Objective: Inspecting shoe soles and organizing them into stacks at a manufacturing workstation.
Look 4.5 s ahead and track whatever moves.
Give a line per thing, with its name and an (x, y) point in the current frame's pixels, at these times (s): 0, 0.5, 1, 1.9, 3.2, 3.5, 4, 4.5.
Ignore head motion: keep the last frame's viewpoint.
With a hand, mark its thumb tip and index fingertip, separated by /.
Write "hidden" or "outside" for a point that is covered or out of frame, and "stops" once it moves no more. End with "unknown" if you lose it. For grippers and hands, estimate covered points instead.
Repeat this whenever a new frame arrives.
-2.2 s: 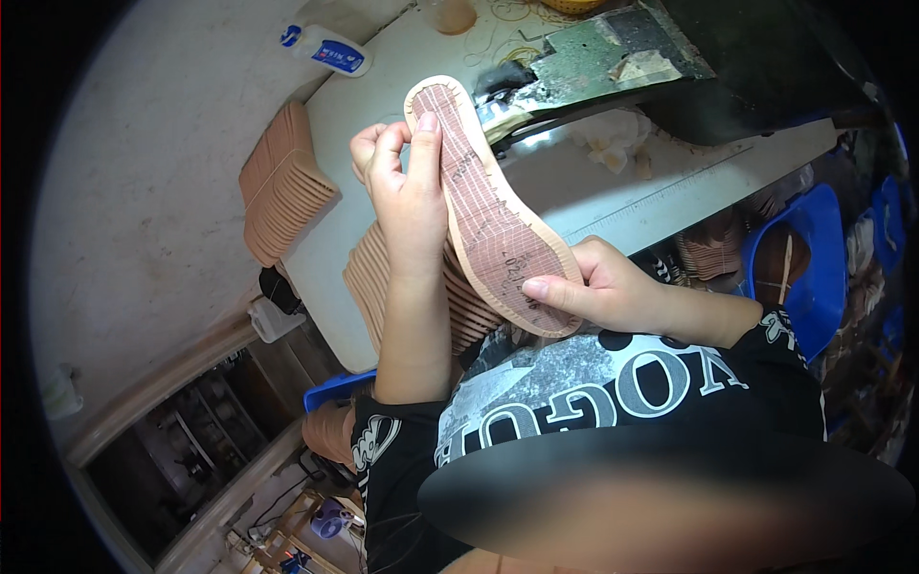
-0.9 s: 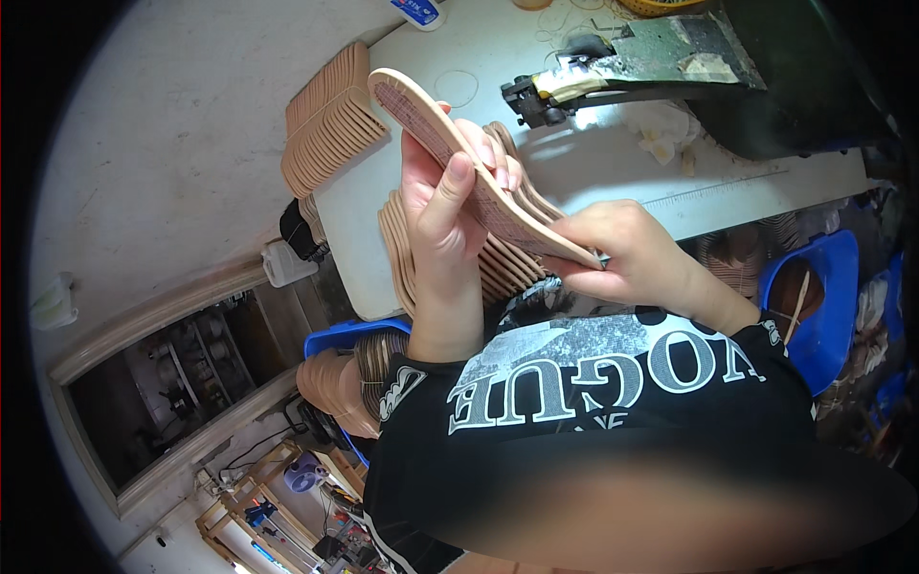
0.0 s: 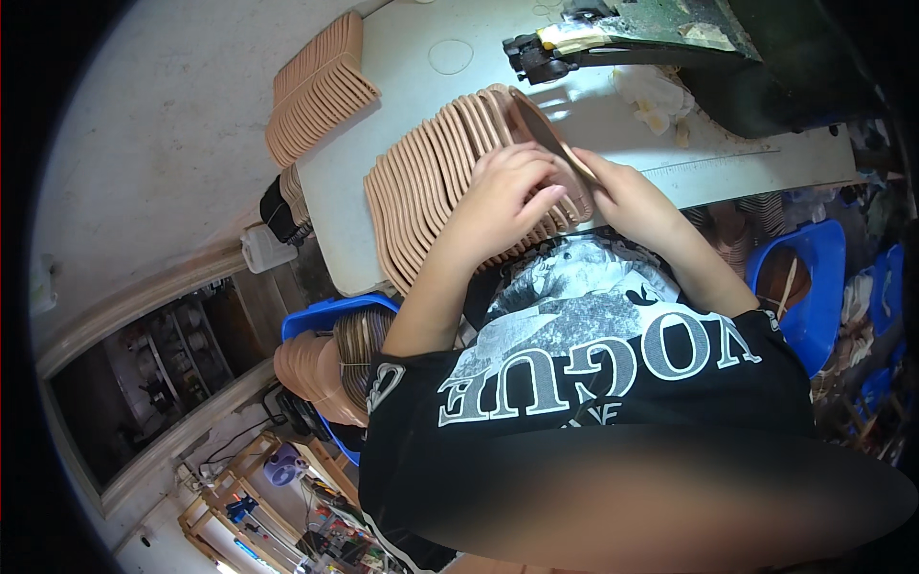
stack of tan shoe soles: (457, 189) (457, 189) (457, 189) (457, 202) (506, 211) (523, 214) stops
thin yellow rubber band: hidden hidden hidden (549, 168) hidden hidden hidden (596, 141)
left hand: (554, 192)/(547, 176) (557, 192)/(534, 157) (564, 179)/(542, 170) (398, 180)/(373, 177) (516, 139)/(483, 134) (510, 123)/(498, 135) (534, 102)/(527, 107) (492, 124)/(484, 137)
right hand: (598, 190)/(572, 152) (551, 173)/(529, 164) (560, 93)/(563, 81) (547, 168)/(554, 175) (574, 219)/(564, 220) (537, 126)/(554, 104) (523, 143)/(524, 114) (560, 170)/(567, 135)

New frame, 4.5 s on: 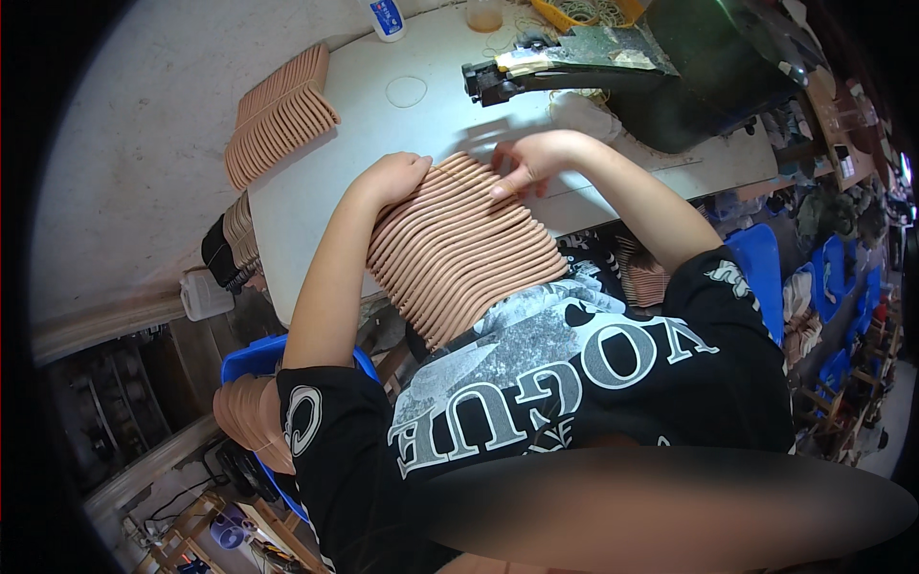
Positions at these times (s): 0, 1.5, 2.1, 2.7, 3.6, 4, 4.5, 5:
stack of tan shoe soles: (459, 247) (395, 239) (391, 243) (334, 240) (379, 241) (374, 240) (386, 229) (382, 232)
thin yellow rubber band: (527, 174) (395, 231) (391, 233) (336, 208) (382, 250) (383, 258) (376, 197) (392, 228)
left hand: (429, 161)/(420, 176) (322, 219)/(327, 239) (333, 247)/(346, 247) (309, 266)/(322, 249) (326, 289)/(312, 248) (336, 276)/(324, 277) (308, 219)/(307, 216) (338, 260)/(328, 249)
right hand: (494, 200)/(499, 171) (470, 234)/(466, 205) (470, 272)/(449, 216) (402, 313)/(360, 216) (470, 221)/(423, 199) (436, 231)/(440, 214) (446, 172)/(469, 189) (461, 198)/(478, 199)

